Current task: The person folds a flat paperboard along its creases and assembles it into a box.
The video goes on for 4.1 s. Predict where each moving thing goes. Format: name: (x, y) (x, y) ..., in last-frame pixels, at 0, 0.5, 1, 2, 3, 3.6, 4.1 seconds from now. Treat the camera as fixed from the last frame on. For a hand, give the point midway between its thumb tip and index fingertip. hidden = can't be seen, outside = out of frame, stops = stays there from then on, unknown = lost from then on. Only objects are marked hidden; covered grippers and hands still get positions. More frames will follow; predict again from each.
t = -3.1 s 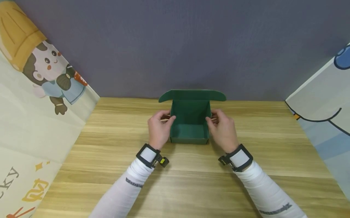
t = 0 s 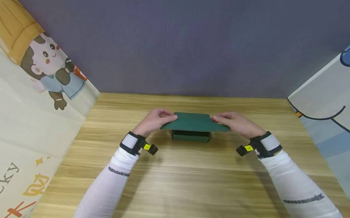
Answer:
left hand: (176, 117) (177, 120) (176, 124) (177, 128) (177, 127) (179, 123) (175, 114)
right hand: (215, 118) (212, 123) (212, 126) (211, 128) (213, 129) (216, 121) (218, 120)

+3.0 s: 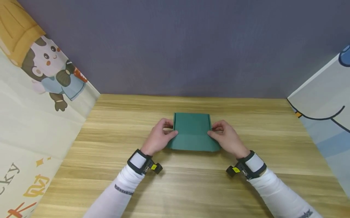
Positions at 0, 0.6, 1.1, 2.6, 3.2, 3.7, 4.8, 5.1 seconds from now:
green paperboard box: (192, 131) (194, 123) (195, 123) (193, 126) stops
left hand: (177, 128) (179, 123) (175, 115) (172, 115) (170, 115) (171, 116) (173, 117) (174, 117)
right hand: (213, 130) (215, 121) (217, 120) (213, 123) (217, 121) (216, 122) (214, 127) (214, 126)

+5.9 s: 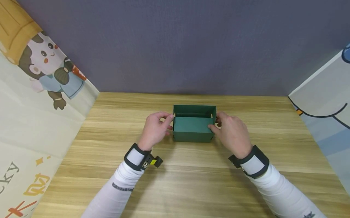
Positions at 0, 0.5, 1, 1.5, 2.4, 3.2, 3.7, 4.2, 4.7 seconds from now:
right hand: (215, 125) (215, 124) (216, 122) (216, 124) (217, 114) (216, 118) (216, 120) (216, 123) (216, 125)

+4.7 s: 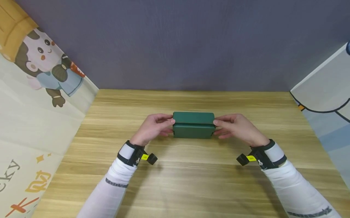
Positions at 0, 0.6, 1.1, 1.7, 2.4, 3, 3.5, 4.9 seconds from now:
green paperboard box: (194, 125) (193, 125) (193, 125) (193, 125) (194, 117) (195, 114) (194, 114) (193, 122)
left hand: (175, 120) (175, 121) (175, 122) (176, 122) (175, 115) (175, 111) (176, 114) (177, 119)
right hand: (216, 122) (216, 123) (215, 123) (215, 124) (216, 117) (220, 113) (218, 111) (213, 120)

